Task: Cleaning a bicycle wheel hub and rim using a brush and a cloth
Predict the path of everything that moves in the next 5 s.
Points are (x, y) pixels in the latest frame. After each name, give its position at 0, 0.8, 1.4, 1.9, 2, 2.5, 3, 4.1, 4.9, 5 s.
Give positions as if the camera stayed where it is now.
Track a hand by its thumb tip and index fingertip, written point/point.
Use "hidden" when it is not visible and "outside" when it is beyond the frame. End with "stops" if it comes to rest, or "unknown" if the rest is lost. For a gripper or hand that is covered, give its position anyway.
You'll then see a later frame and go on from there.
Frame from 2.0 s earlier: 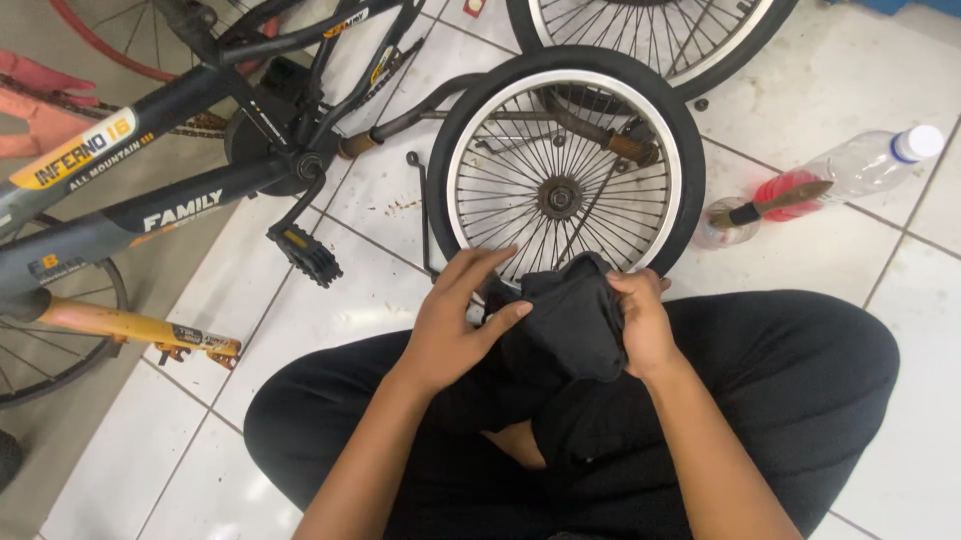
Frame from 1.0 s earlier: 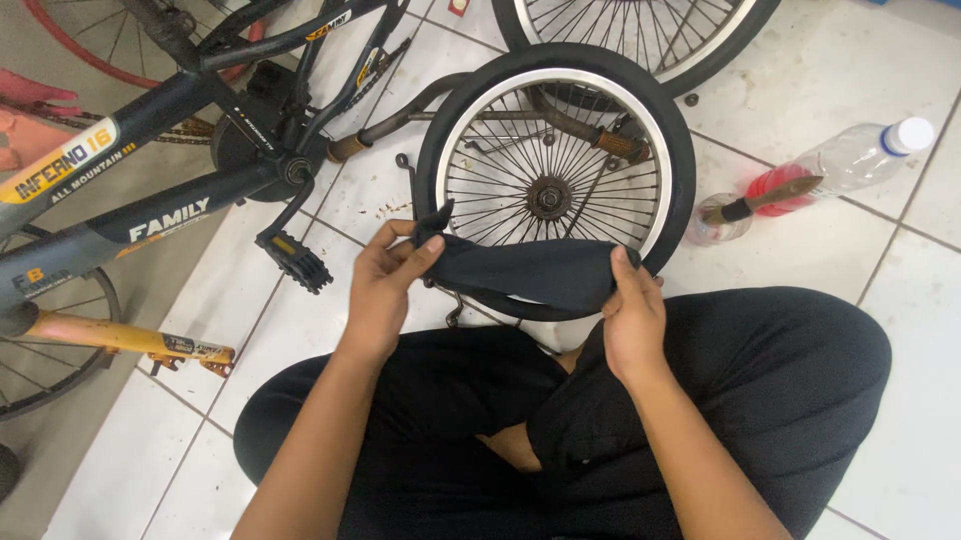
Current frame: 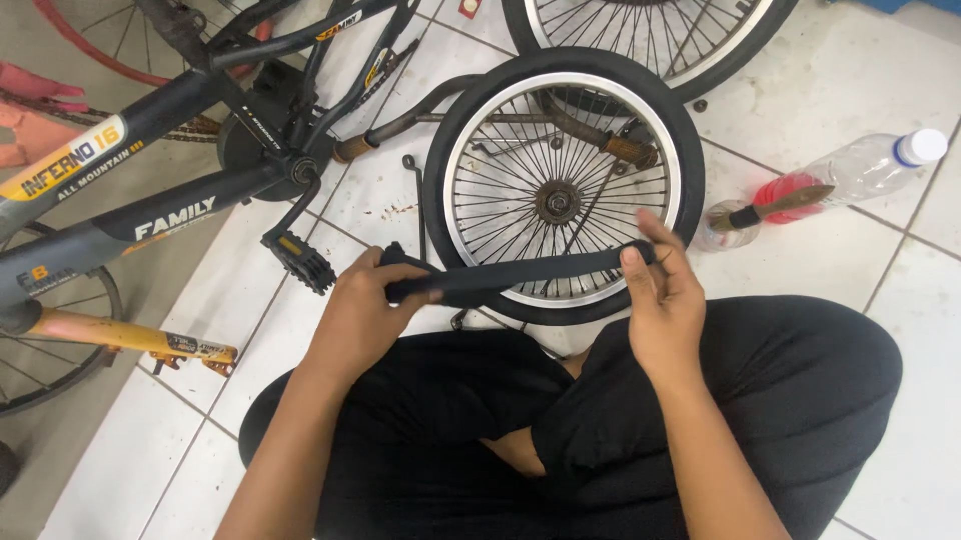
black cloth: (518, 274) (528, 294) (565, 326) (562, 310) (556, 306) (536, 303) (523, 325) (522, 327) (588, 180) (582, 185)
left hand: (433, 295)/(429, 276) (495, 257)/(519, 287) (526, 283)/(540, 297) (503, 292)/(486, 236) (508, 302)/(489, 242) (487, 275)/(486, 235) (465, 301)/(455, 225) (520, 291)/(506, 264) (496, 280)/(422, 229) (497, 285)/(422, 234)
right hand: (631, 250)/(628, 263) (534, 339)/(556, 275) (581, 291)/(595, 255) (617, 284)/(644, 253) (589, 282)/(616, 241) (551, 305)/(582, 243) (562, 326)/(606, 347) (523, 307)/(523, 282) (589, 200)/(563, 181) (584, 203)/(565, 189)

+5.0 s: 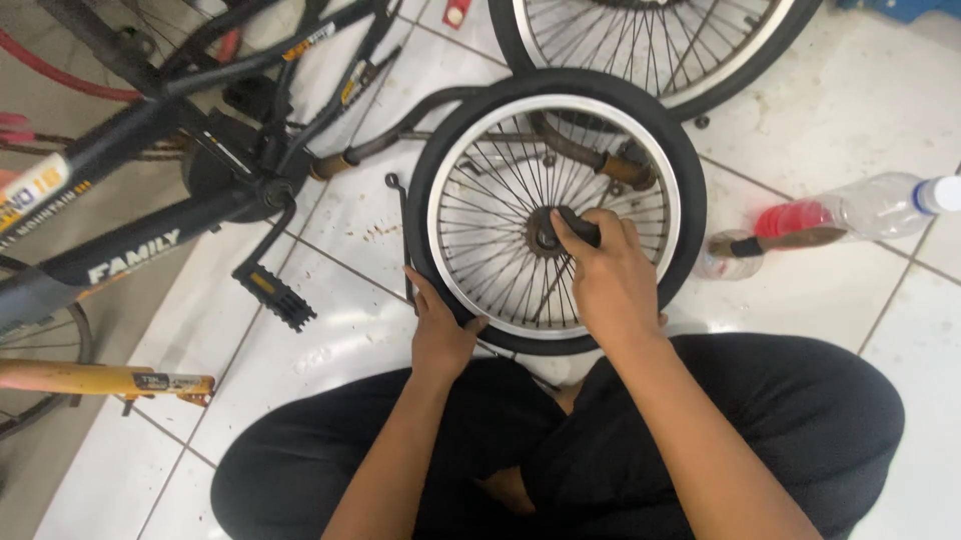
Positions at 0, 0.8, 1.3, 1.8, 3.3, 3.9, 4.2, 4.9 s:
black cloth: (575, 226) (574, 230) (574, 280) (574, 255) (559, 289) (548, 271) (543, 256) (572, 239)
right hand: (577, 246)/(557, 231) (578, 256)/(552, 226) (580, 305)/(557, 276) (577, 290)/(558, 248) (564, 325)/(535, 280) (553, 298)/(528, 268) (538, 287)/(528, 246) (573, 266)/(552, 231)

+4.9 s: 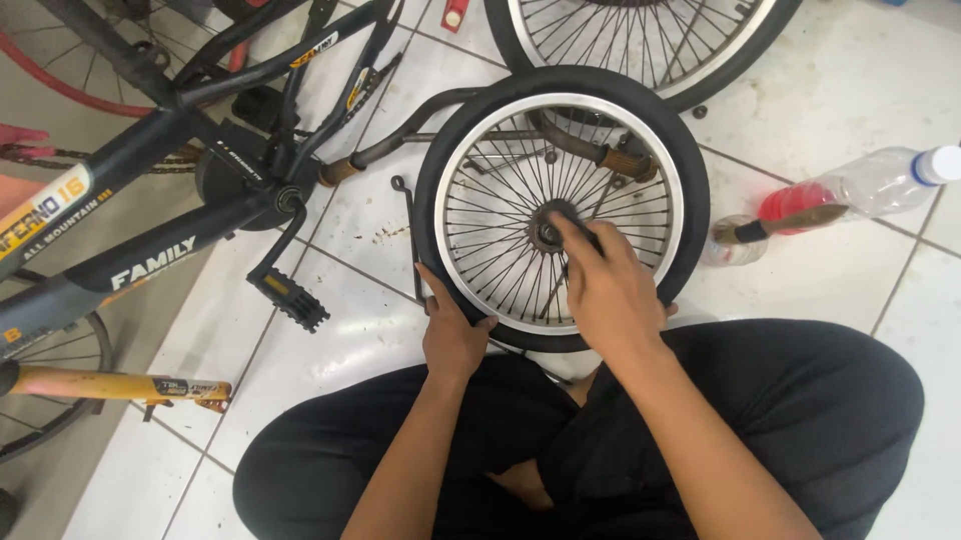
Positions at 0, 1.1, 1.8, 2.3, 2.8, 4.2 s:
black cloth: (574, 225) (589, 214) (582, 234) (557, 266) (608, 267) (557, 289)
right hand: (575, 252)/(554, 219) (610, 237)/(567, 226) (591, 237)/(567, 226) (567, 295)/(540, 271) (616, 302)/(596, 261) (541, 314)/(520, 284)

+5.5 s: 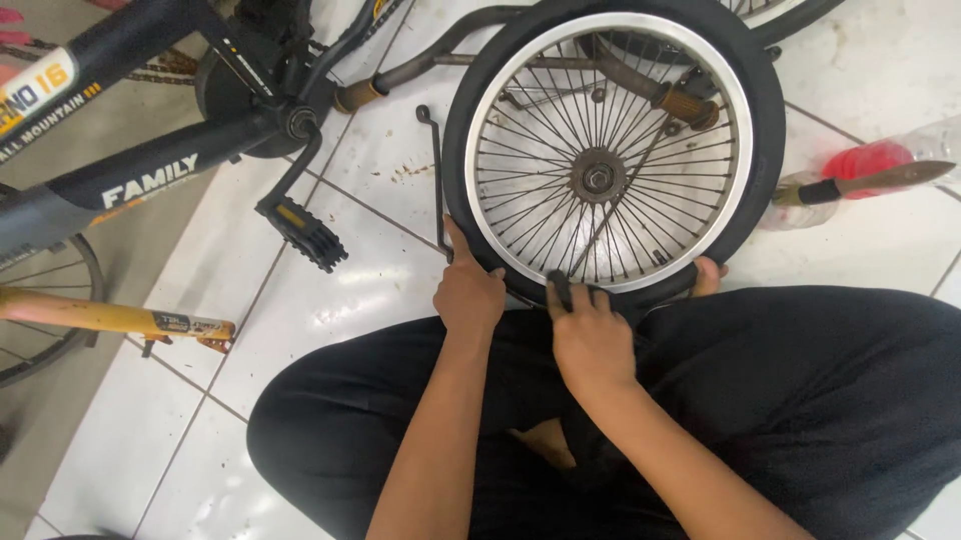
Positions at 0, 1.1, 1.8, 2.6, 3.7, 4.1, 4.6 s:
black cloth: (571, 291) (609, 247) (597, 275) (577, 279) (597, 235) (608, 228) (605, 251)
right hand: (566, 321)/(550, 289) (595, 280)/(565, 240) (590, 306)/(560, 278) (564, 306)/(533, 282) (600, 247)/(605, 224) (605, 234)/(610, 218) (601, 265)/(609, 250)

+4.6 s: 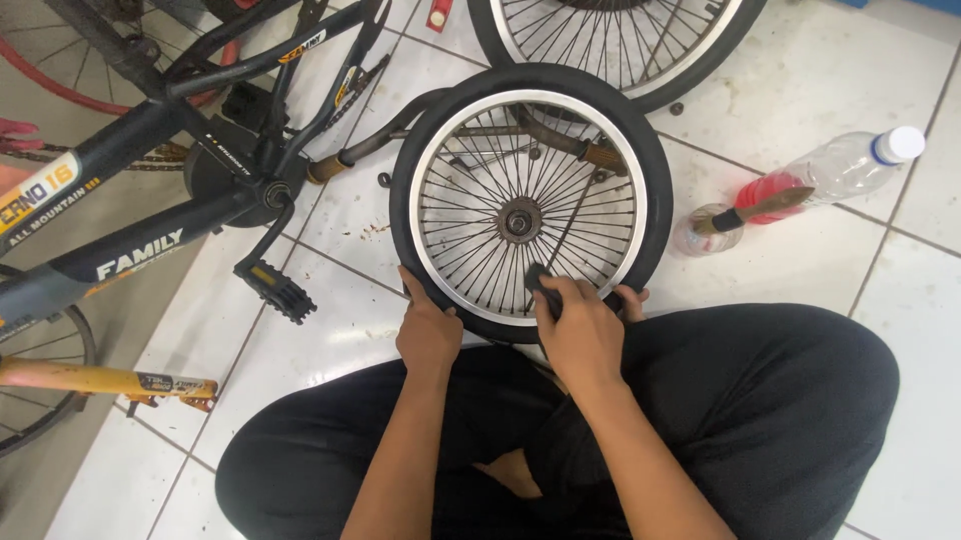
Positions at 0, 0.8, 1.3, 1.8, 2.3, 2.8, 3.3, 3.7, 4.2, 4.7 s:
black cloth: (542, 283) (517, 276) (512, 271) (496, 275) (490, 259) (478, 279) (470, 273) (464, 271) (512, 269) (548, 278)
right hand: (539, 296)/(546, 282) (517, 293)/(521, 279) (508, 285)/(513, 275) (491, 284)/(496, 272) (483, 271)/(487, 261) (471, 290)/(470, 279) (463, 286)/(464, 279) (459, 287)/(456, 278) (504, 290)/(505, 273) (536, 287)/(532, 281)

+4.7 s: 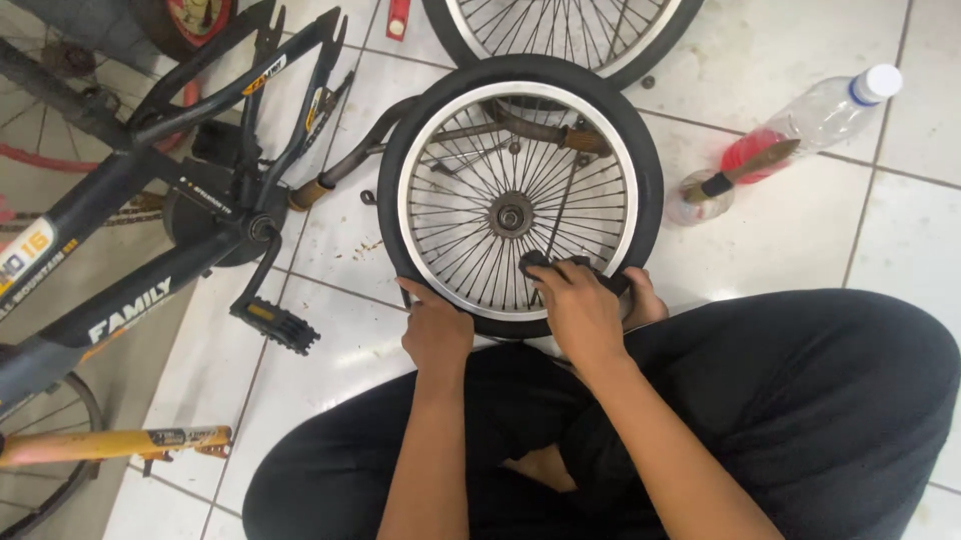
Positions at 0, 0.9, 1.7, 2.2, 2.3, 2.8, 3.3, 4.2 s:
black cloth: (547, 267) (580, 274) (526, 297) (518, 294) (490, 291) (389, 175) (412, 161) (445, 282)
small bicycle wheel with black tire and silver rim: (512, 214) (509, 212) (512, 213) (510, 212) (508, 211) (507, 203) (517, 190) (518, 214)
left hand: (448, 317)/(399, 280) (521, 344)/(489, 328) (508, 362)/(477, 331) (465, 337)/(446, 309) (422, 284)/(401, 272) (400, 238)/(388, 240) (385, 220)/(380, 228) (389, 247)/(381, 249)
right hand: (536, 278)/(531, 272) (547, 305)/(542, 312) (515, 331)/(491, 325) (493, 320)/(479, 312) (473, 312)/(459, 298) (387, 188)/(384, 169) (410, 186)/(404, 157) (447, 313)/(441, 295)

